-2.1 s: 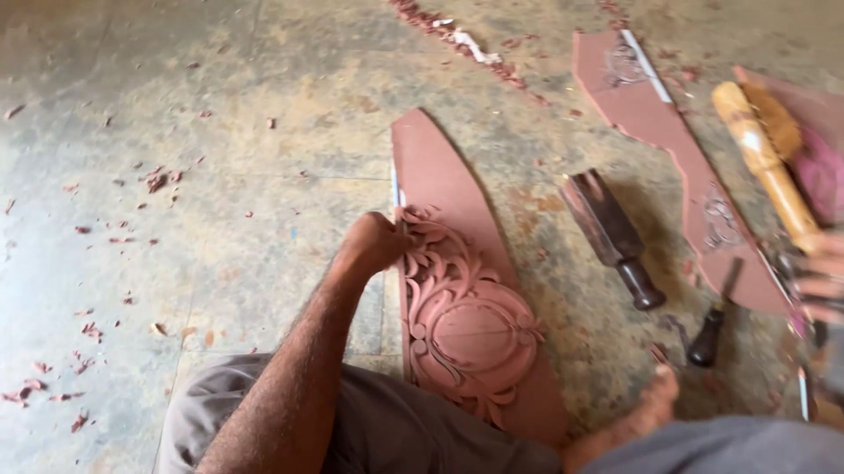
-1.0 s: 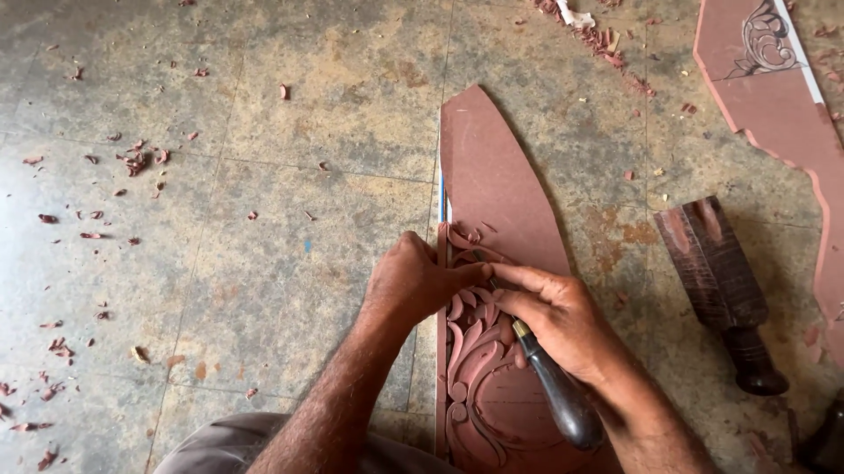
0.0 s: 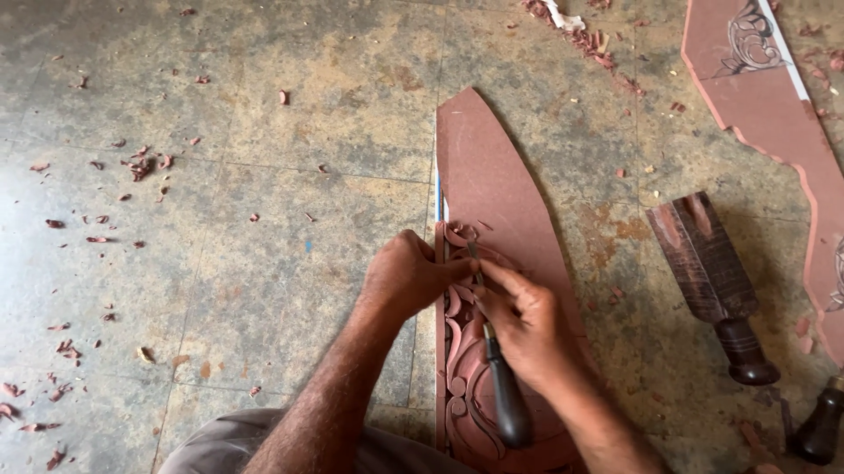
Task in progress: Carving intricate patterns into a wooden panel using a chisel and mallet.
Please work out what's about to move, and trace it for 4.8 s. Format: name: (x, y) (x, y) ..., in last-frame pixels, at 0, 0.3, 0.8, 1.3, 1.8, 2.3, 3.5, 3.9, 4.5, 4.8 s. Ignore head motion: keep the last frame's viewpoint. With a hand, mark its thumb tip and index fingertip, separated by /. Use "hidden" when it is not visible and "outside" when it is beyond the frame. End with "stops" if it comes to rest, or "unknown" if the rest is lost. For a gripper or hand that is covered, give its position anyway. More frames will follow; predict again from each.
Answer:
long chisel with black handle and brass ferrule: (498, 366) (520, 364) (503, 365) (479, 355) (498, 361) (501, 363) (462, 359) (463, 363) (474, 370) (466, 359)
right hand: (479, 297)/(473, 262) (491, 297)/(481, 267) (483, 298)/(475, 267) (469, 295)/(464, 261) (482, 299)/(474, 266) (481, 296)/(472, 266) (456, 301)/(457, 265) (456, 302)/(456, 270) (465, 305)/(459, 274) (459, 300)/(459, 267)

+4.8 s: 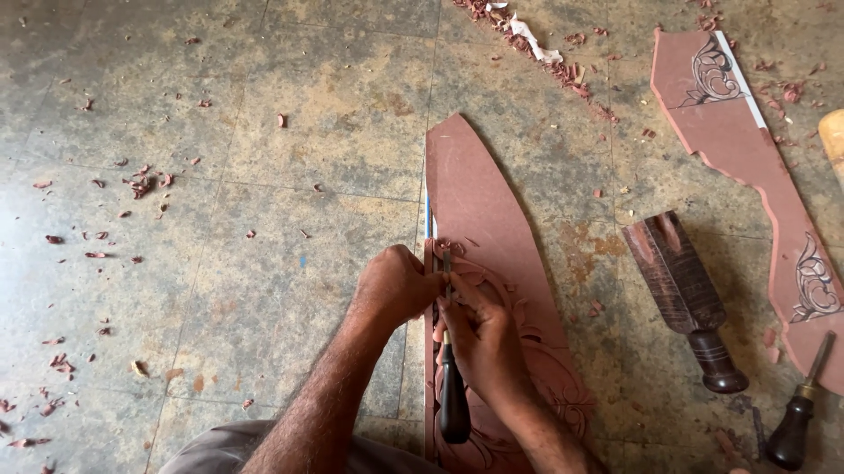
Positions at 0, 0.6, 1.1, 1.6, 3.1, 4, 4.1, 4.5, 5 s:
long chisel with black handle and brass ferrule: (451, 369) (457, 372) (471, 377) (464, 375) (527, 319) (793, 384) (762, 381) outside outside
left hand: (445, 280)/(427, 298) (451, 282)/(424, 295) (454, 288)/(432, 295) (453, 286)/(429, 297) (433, 266)/(434, 238) (443, 323)/(420, 337) (443, 323)/(419, 336) (445, 322)/(420, 330) (445, 311)/(425, 323)
right hand: (443, 311)/(444, 279) (449, 313)/(451, 279) (460, 310)/(454, 282) (453, 312)/(447, 285) (520, 263)/(512, 245) (751, 349)/(740, 332) (728, 347)/(721, 327) outside outside

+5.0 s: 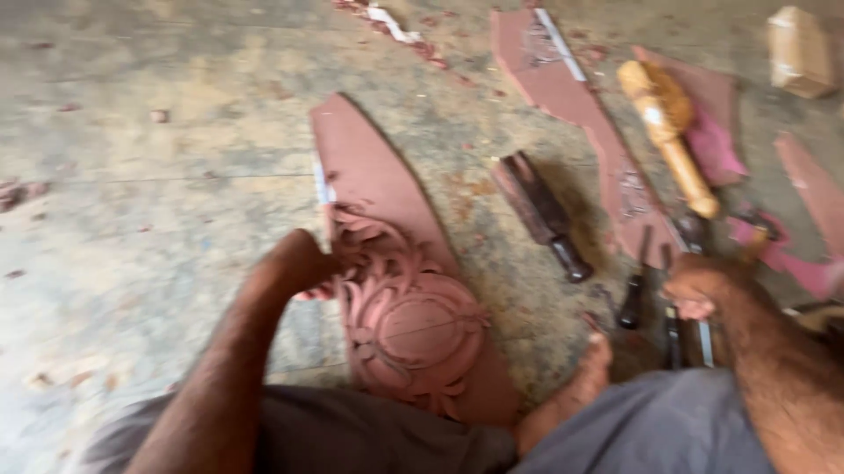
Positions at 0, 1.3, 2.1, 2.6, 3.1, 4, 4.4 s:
short chisel with dark turned handle: (636, 286) (403, 151) (381, 119) (387, 127) (393, 121) (279, 157) (263, 139)
left hand: (347, 264)/(330, 279) (375, 181)/(372, 178) (380, 189)/(375, 168) (382, 189)/(376, 178) (386, 190)/(379, 175) (335, 196)/(313, 185) (327, 190)/(305, 178)
right hand: (668, 290)/(678, 298) (419, 170)/(420, 163) (357, 120)/(366, 101) (343, 29)/(369, 45) (339, 48)/(371, 121) (113, 116)/(202, 126) (128, 165)/(211, 160)

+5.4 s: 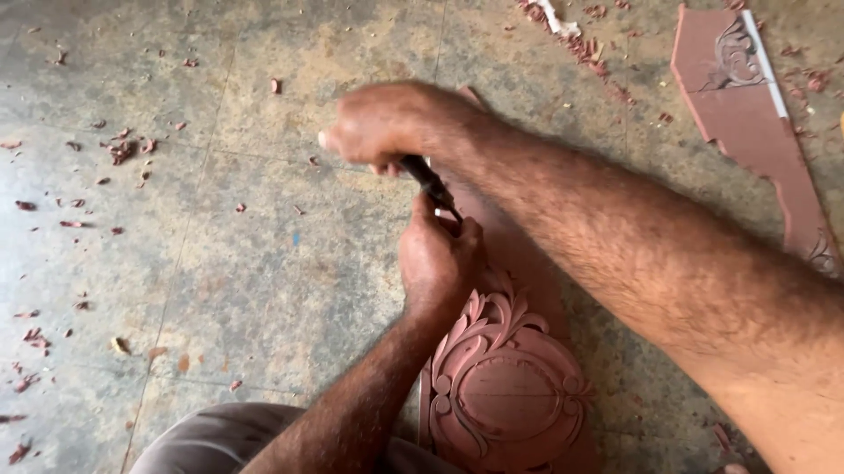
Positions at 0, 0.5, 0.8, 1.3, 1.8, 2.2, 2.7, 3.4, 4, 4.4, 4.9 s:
short chisel with dark turned handle: (433, 187) (462, 197) (466, 151) (600, 291) (530, 394) (471, 413) (465, 407) (467, 409) (471, 389) (461, 399) (463, 405)
left hand: (466, 225)/(446, 199) (479, 224)/(463, 197) (447, 185)/(445, 167) (453, 173)/(451, 144) (419, 227)/(417, 218) (480, 330)/(468, 338) (486, 332)/(477, 330) (489, 333)/(476, 333) (483, 315)/(478, 315) (484, 326)/(474, 325) (485, 328)/(477, 326)
right hand: (345, 144)/(374, 166) (410, 143)/(417, 144) (465, 122)/(510, 131) (584, 317)/(581, 316) (528, 381)/(517, 368) (474, 389)/(471, 357) (474, 388)/(484, 345) (478, 388)/(486, 347) (481, 367)/(488, 325) (472, 382)/(482, 342) (477, 383)/(486, 343)

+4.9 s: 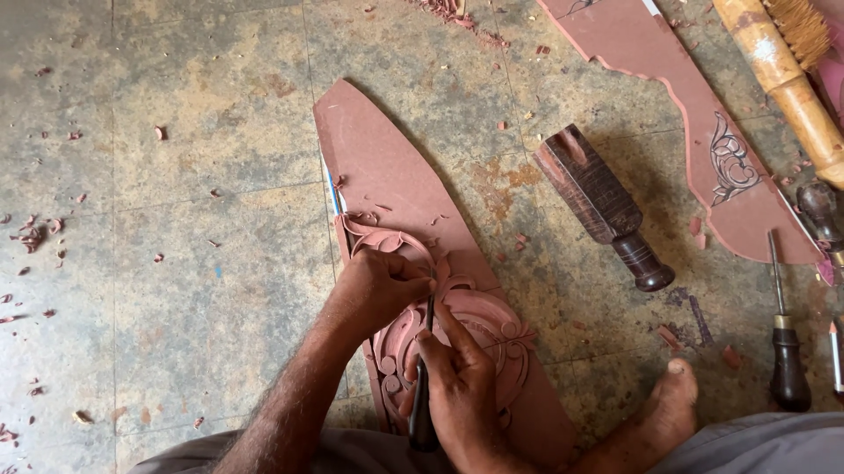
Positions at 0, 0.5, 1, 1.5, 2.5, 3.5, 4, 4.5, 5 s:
short chisel with dark turned handle: (425, 362) (428, 360) (429, 336) (426, 359) (429, 363) (434, 349) (433, 332) (431, 335) (436, 349)
left hand: (427, 286)/(422, 287) (426, 282)/(420, 285) (423, 269)/(419, 274) (426, 287)/(420, 287) (429, 295)/(419, 295) (425, 281)/(420, 289) (414, 260)/(413, 270) (413, 262)/(414, 275) (427, 280)/(423, 287)
right hand: (427, 337)/(435, 299) (424, 332)/(427, 293) (424, 316)/(428, 281) (424, 334)/(427, 299) (427, 335)/(428, 297) (428, 322)/(425, 294) (424, 309)/(422, 272) (420, 311)/(420, 273) (431, 321)/(428, 293)

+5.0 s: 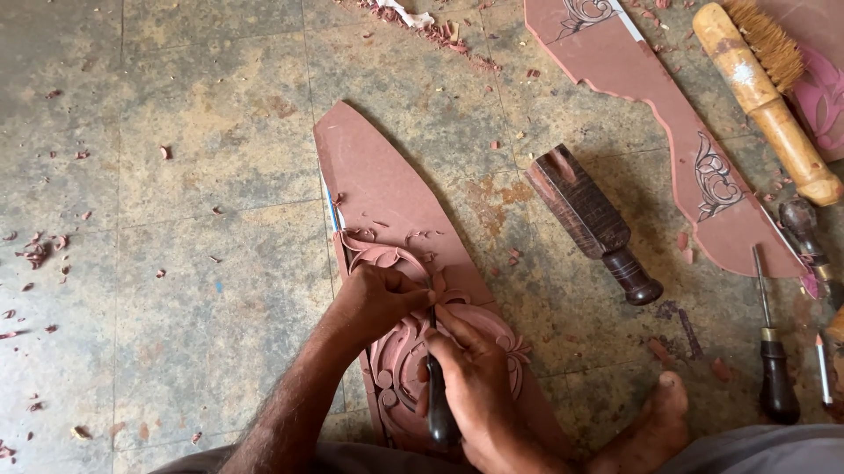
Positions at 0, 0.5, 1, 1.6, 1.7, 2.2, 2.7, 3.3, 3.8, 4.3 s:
short chisel with dark turned handle: (435, 365) (443, 363) (438, 346) (441, 357) (442, 357) (441, 340) (436, 325) (439, 347) (443, 341) (444, 325)
left hand: (427, 296)/(423, 303) (428, 290)/(422, 301) (416, 273)/(416, 286) (423, 284)/(420, 295) (422, 284)/(421, 295) (414, 270)/(414, 282) (400, 259)/(404, 274) (420, 275)/(419, 287) (417, 272)/(416, 285) (406, 262)/(408, 280)
right hand: (431, 337)/(427, 309) (433, 334)/(427, 313) (431, 314)/(426, 284) (429, 326)/(431, 294) (431, 324)/(435, 294) (428, 310)/(421, 279) (421, 305)/(409, 271) (431, 319)/(426, 285) (432, 315)/(432, 285) (428, 299)/(416, 268)

